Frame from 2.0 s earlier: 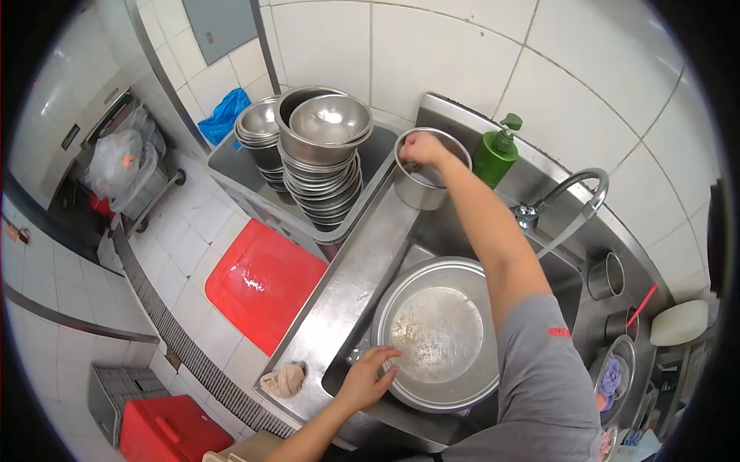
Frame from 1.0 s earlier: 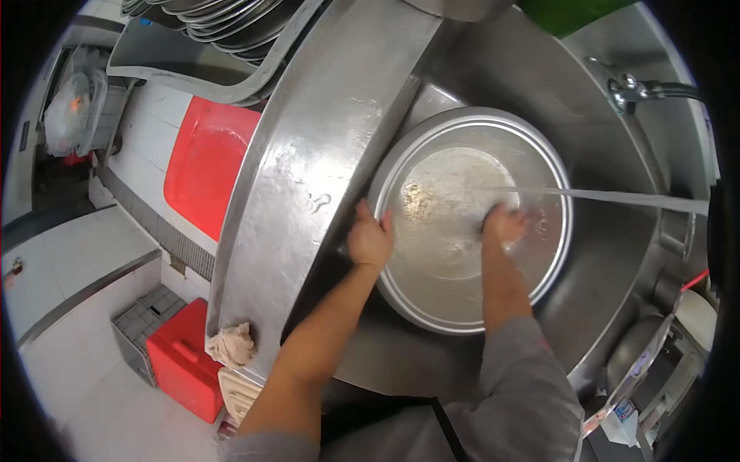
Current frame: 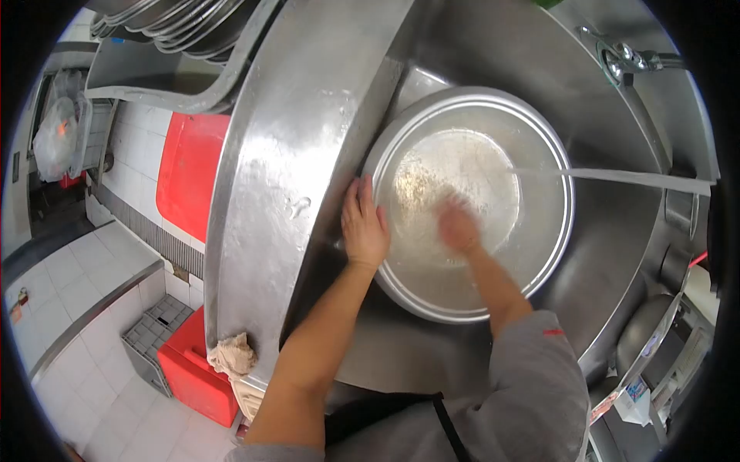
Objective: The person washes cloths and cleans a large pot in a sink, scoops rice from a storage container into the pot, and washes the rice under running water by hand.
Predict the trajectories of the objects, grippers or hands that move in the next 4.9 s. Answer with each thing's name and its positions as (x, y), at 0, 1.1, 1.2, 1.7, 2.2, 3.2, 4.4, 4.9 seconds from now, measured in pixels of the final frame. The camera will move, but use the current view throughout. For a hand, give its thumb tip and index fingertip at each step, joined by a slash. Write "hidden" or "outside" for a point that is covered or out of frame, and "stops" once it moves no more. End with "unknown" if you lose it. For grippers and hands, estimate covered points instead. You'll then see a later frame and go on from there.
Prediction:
large aluminum pot: (466, 204) (477, 220) (476, 218) (475, 215) (482, 207) (479, 203) (476, 209) (482, 212)
left hand: (380, 206)/(366, 176) (387, 199)/(366, 181) (387, 199)/(366, 181) (388, 199)/(365, 179) (388, 198)/(366, 183) (390, 198)/(366, 183) (391, 199)/(369, 184) (396, 219)/(370, 202)
right hand: (443, 220)/(442, 201) (433, 138)/(413, 129) (426, 148)/(415, 137) (486, 152)/(471, 141) (465, 277)/(467, 269) (439, 214)/(438, 195) (474, 291)/(469, 285) (395, 197)/(396, 184)

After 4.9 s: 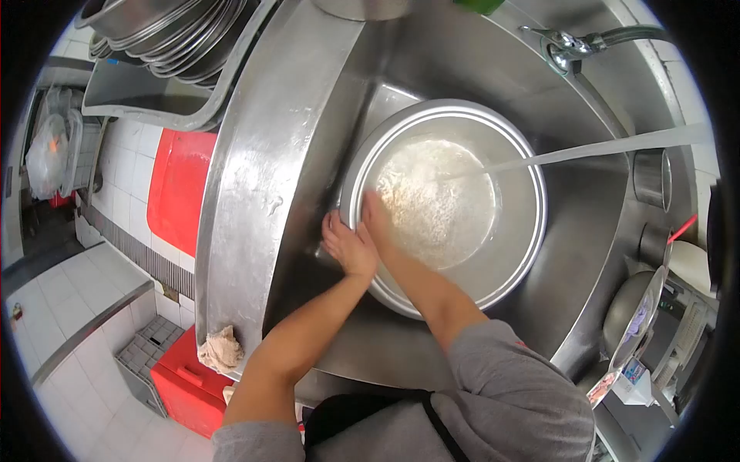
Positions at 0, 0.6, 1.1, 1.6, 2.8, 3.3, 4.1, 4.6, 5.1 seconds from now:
left hand: (366, 222)/(341, 208) (366, 180)/(348, 177) (360, 204)/(338, 175) (351, 199)/(339, 176) (349, 202)/(341, 177) (349, 202)/(342, 178) (354, 201)/(348, 176) stops
right hand: (367, 204)/(368, 192) (424, 167)/(439, 153) (441, 240)/(437, 221) (357, 229)/(361, 212) (364, 193)/(368, 178) (431, 232)/(445, 222) (421, 295)/(425, 285) (463, 220)/(474, 207) (454, 228)/(466, 211)

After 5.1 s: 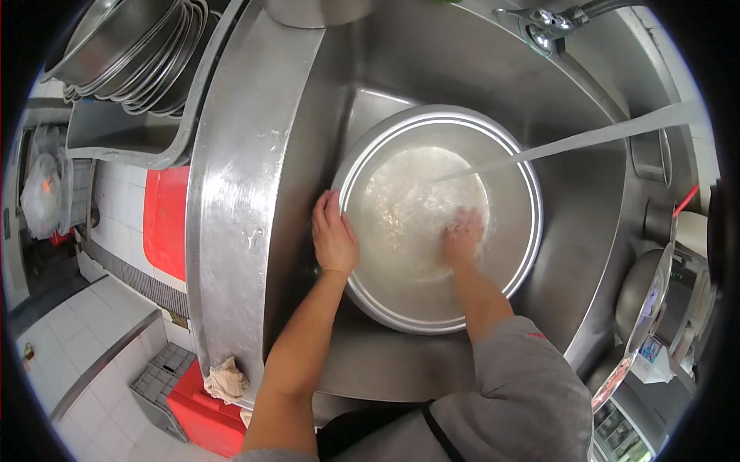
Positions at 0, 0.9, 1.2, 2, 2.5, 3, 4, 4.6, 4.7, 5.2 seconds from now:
large aluminum pot: (437, 218) (437, 216) (438, 217) (437, 224) (456, 221) (520, 197) (610, 278) (444, 226) (436, 225) (415, 259)
small scrubber with white handle: hidden hidden hidden hidden (580, 188) (689, 324) hidden (562, 202) (544, 197) outside
left hand: (345, 215)/(334, 191) (343, 214)/(333, 192) (345, 216)/(335, 192) (340, 239)/(316, 214) (349, 238)/(337, 238) (400, 227)/(400, 222) (462, 213)/(464, 198) (331, 230)/(318, 210) (331, 231)/(316, 212) (251, 438)/(239, 424)
right hand: (452, 228)/(462, 210) (385, 169)/(392, 159) (470, 205)/(475, 203) (509, 229)/(515, 212) (564, 178)/(579, 182) (671, 302)/(700, 308) unknown

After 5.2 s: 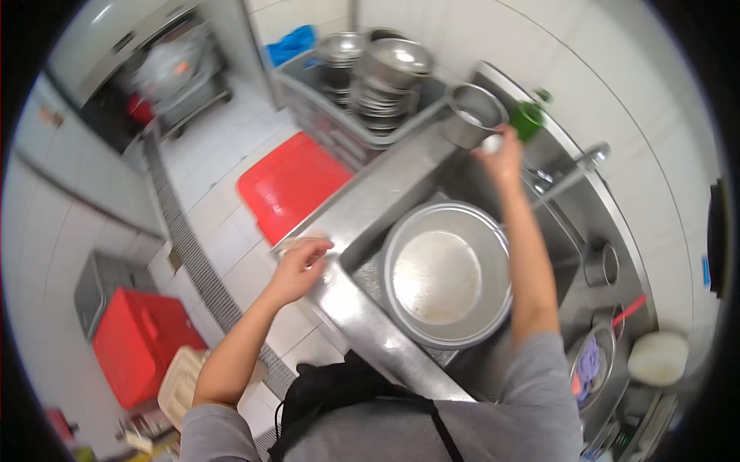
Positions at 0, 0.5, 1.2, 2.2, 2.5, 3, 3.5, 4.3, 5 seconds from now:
beige plastic lid: (187, 387) (187, 387) (196, 400) (135, 351) stops
metal scoop cup: hidden hidden hidden (211, 391) (211, 391) (212, 393) (212, 405) (190, 404) (448, 282)
left hand: (324, 262)/(332, 246) (209, 423)/(209, 420) outside (208, 431)/(217, 437) (211, 434)/(216, 440) (211, 433)/(216, 439) (212, 433)/(216, 439) (227, 443)/(231, 444) (243, 448)/(246, 449)
right hand: (479, 152)/(501, 130) (302, 163)/(307, 160) (185, 396)/(190, 391) (115, 358)/(117, 357) (196, 390)/(201, 383) (208, 390)/(207, 375) (212, 406)/(211, 393) (197, 406)/(194, 395) (471, 296)/(489, 263)

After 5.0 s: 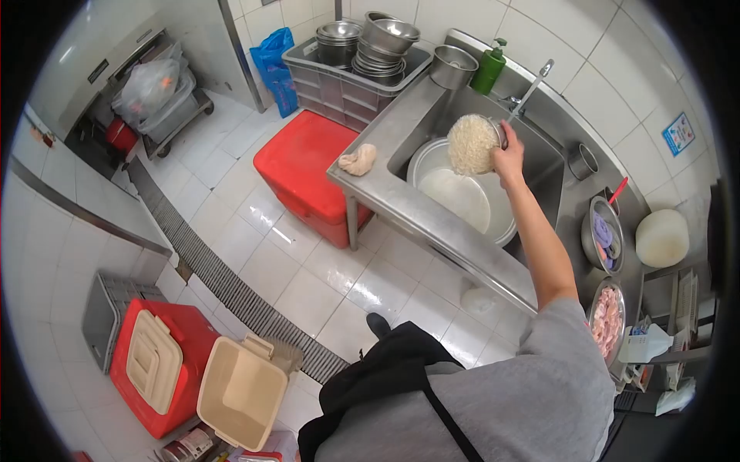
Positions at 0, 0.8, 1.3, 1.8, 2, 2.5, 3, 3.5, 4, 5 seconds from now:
metal scoop cup: (480, 143) (352, 222) (239, 374) (251, 410) (242, 409) (256, 353) (481, 140) (502, 124) (228, 391) (244, 399)
left hand: (307, 431)/(309, 432) outside (252, 441)/(251, 452) (243, 443)/(236, 451) (243, 443)/(235, 451) (278, 454)/(273, 455) (281, 421)/(275, 419) (292, 438)/(285, 437) (257, 429)/(258, 447) (251, 429)/(246, 446)
right hand: (498, 149)/(501, 124) (372, 224)/(361, 209) (245, 373)/(232, 362) (251, 405)/(245, 396) (245, 403)/(238, 395) (271, 353)/(260, 340) (496, 153)/(496, 124) (515, 134)/(524, 119) (234, 381)/(229, 371) (249, 394)/(242, 386)

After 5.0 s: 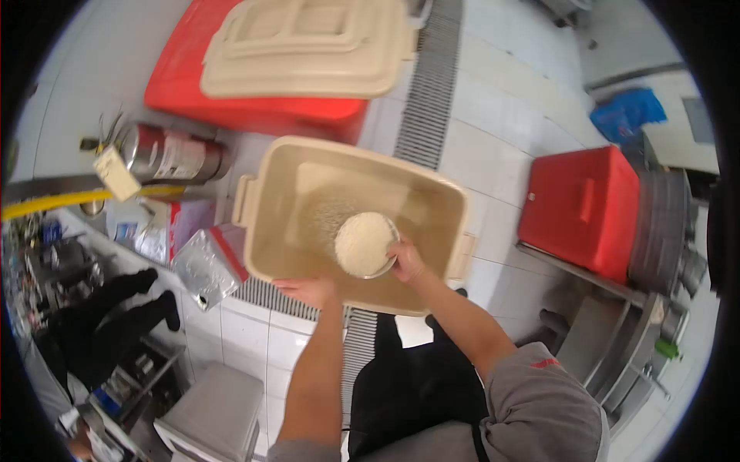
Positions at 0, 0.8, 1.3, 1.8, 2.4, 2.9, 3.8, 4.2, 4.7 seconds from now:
metal scoop cup: (368, 245) (648, 389) (655, 383) (377, 229) (320, 225) (444, 271) (659, 391) (653, 349) (384, 224)
left hand: (309, 272)/(272, 284) (380, 297)/(370, 273) (347, 322)/(336, 300) (296, 274)/(260, 282) (292, 275)/(269, 280) (291, 277)/(267, 279) (376, 330)/(360, 317) (323, 323)/(300, 314) (298, 273)/(267, 283)
right hand: (388, 254)/(383, 228) (640, 399)/(653, 396) (649, 395)/(655, 395) (404, 231)/(411, 207) (330, 228)/(335, 206) (469, 289)/(458, 255) (650, 399)/(662, 390) (648, 366)/(657, 355) (381, 229)/(408, 209)

